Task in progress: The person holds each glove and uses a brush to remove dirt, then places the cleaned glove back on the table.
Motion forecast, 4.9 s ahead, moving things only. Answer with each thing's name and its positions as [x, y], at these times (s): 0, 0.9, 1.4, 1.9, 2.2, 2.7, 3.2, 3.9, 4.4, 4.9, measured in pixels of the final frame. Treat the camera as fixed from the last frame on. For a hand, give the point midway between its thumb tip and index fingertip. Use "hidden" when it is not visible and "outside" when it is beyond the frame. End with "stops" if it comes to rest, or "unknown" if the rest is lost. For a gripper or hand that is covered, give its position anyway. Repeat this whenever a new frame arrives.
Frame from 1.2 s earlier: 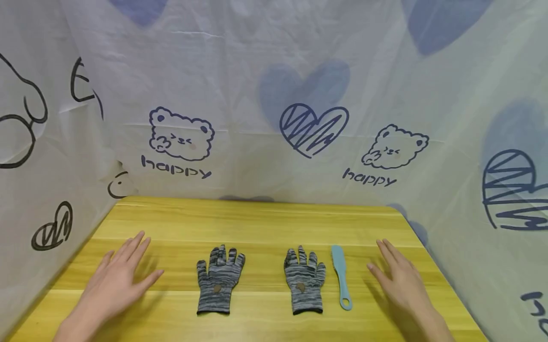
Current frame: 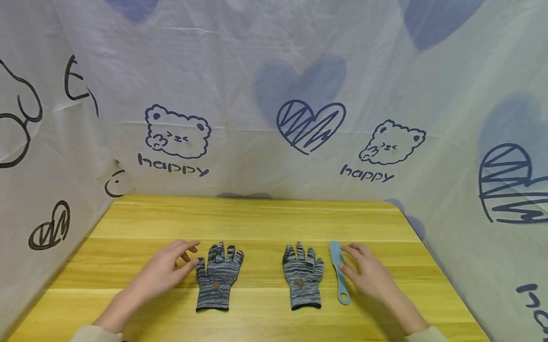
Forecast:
gray striped knit glove: [218, 278] [219, 278] [218, 278] [220, 278] [217, 274] [214, 270] [214, 267] [215, 254] [218, 241] [229, 230]
light blue brush: [339, 271] [340, 271] [341, 270] [341, 269] [341, 267] [342, 268] [345, 264] [336, 247] [323, 233] [302, 230]
left hand: [202, 247] [212, 273] [212, 275] [213, 271] [209, 265] [201, 257] [200, 259] [201, 250] [207, 236] [219, 226]
right hand: [334, 250] [332, 264] [332, 263] [332, 263] [333, 263] [334, 262] [337, 257] [332, 240] [318, 229] [298, 228]

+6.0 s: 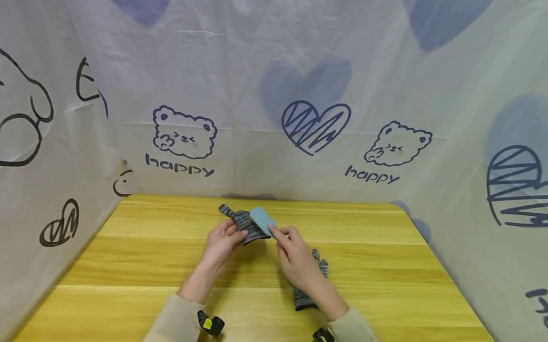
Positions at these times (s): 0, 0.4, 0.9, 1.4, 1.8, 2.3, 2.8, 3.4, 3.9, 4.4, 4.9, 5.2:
light blue brush: [275, 234] [272, 237] [272, 237] [277, 235] [278, 235] [278, 236] [283, 231] [277, 237] [283, 232] [280, 236] [289, 233] [288, 231]
right hand: [272, 230] [269, 233] [270, 234] [275, 229] [273, 229] [273, 230] [276, 227] [272, 231] [277, 227] [274, 231] [283, 227] [282, 225]

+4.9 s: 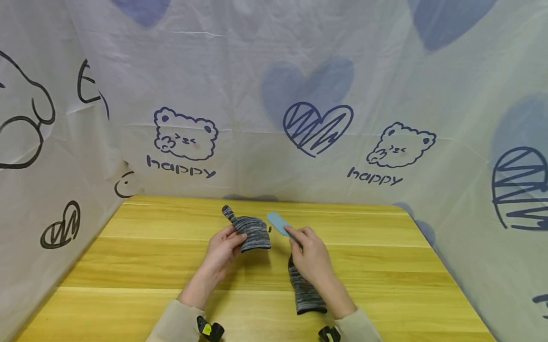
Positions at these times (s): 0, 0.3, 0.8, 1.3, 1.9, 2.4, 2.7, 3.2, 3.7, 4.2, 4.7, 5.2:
light blue brush: [290, 236] [289, 233] [274, 241] [277, 240] [292, 234] [281, 238] [276, 241] [281, 239] [293, 234] [287, 238] [291, 238] [279, 238]
right hand: [285, 229] [284, 228] [270, 236] [273, 234] [287, 228] [276, 232] [272, 234] [277, 232] [287, 228] [281, 230] [286, 230] [275, 232]

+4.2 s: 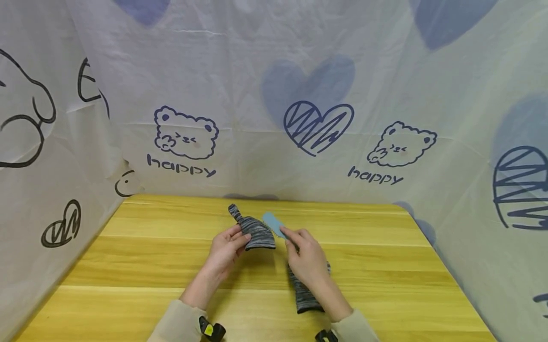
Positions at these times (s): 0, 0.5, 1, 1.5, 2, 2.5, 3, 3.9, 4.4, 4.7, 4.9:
light blue brush: [287, 237] [291, 237] [279, 237] [274, 242] [278, 239] [284, 237] [293, 228] [280, 236] stops
left hand: [246, 226] [245, 226] [246, 226] [247, 227] [247, 226] [247, 226] [246, 226] [257, 231] stops
right hand: [281, 230] [286, 229] [275, 231] [270, 235] [274, 232] [280, 229] [287, 224] [267, 240] [264, 247] stops

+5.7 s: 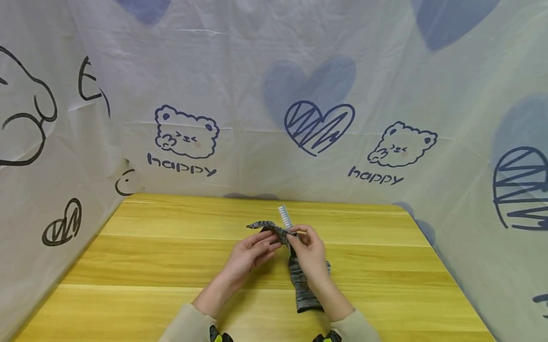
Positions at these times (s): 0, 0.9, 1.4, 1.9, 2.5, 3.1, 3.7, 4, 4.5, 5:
gray striped knit glove: [276, 231] [273, 226] [273, 226] [270, 230] [260, 228] stops
light blue brush: [290, 232] [292, 229] [292, 230] [287, 234] [294, 230] [275, 240] [276, 240] [279, 239] [284, 237] [289, 235]
left hand: [269, 233] [275, 243] [267, 236] [263, 235] [251, 227] stops
right hand: [287, 229] [288, 226] [287, 227] [282, 233] [290, 222] [270, 234] [272, 234] [274, 233] [278, 230] [285, 227]

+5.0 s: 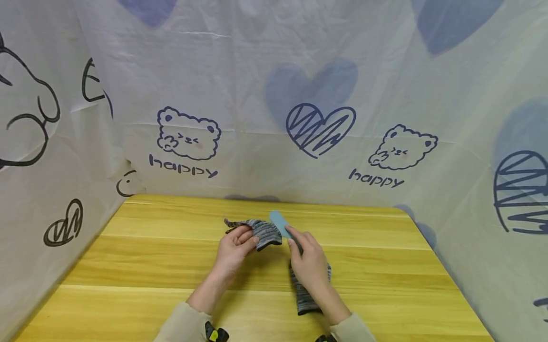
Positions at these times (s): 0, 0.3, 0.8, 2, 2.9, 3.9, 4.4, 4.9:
light blue brush: [289, 237] [297, 233] [282, 239] [280, 241] [301, 230] [279, 242] stops
right hand: [285, 229] [291, 226] [276, 233] [275, 234] [294, 223] [274, 235] stops

